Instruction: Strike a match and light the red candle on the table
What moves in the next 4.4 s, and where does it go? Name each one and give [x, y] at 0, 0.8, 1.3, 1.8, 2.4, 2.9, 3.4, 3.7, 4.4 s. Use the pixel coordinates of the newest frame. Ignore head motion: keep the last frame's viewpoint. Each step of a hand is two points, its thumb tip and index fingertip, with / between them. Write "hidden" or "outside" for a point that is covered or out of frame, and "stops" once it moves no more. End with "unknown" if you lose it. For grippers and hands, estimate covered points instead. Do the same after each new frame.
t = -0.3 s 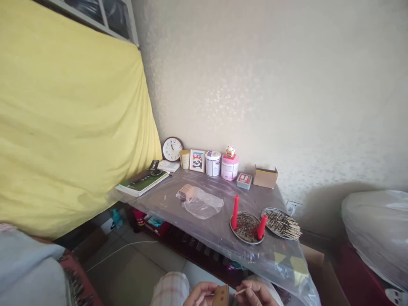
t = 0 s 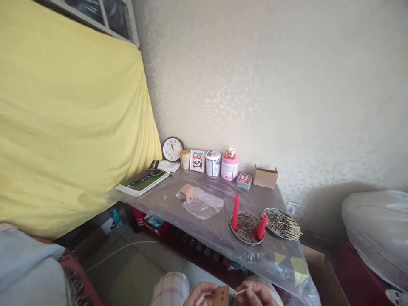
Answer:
small brown matchbox: hidden hidden [206, 266] [212, 260] stops
wooden matchstick: hidden [249, 261] [240, 251] [234, 253] [228, 260] [225, 262] [228, 261] [233, 256] [236, 246]

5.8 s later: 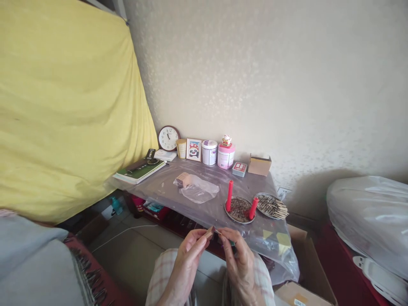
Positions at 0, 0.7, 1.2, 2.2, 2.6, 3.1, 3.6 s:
small brown matchbox: [209, 234] [207, 235] [205, 236] [203, 241] stops
wooden matchstick: [218, 232] [228, 220] [234, 218] [246, 214] [251, 212] [260, 207] [265, 201]
left hand: [204, 234]/[209, 232] [201, 237]/[205, 234] [198, 239]/[201, 238] [196, 243]/[199, 240] stops
right hand: [225, 236]/[220, 234] [235, 223]/[232, 223] unknown

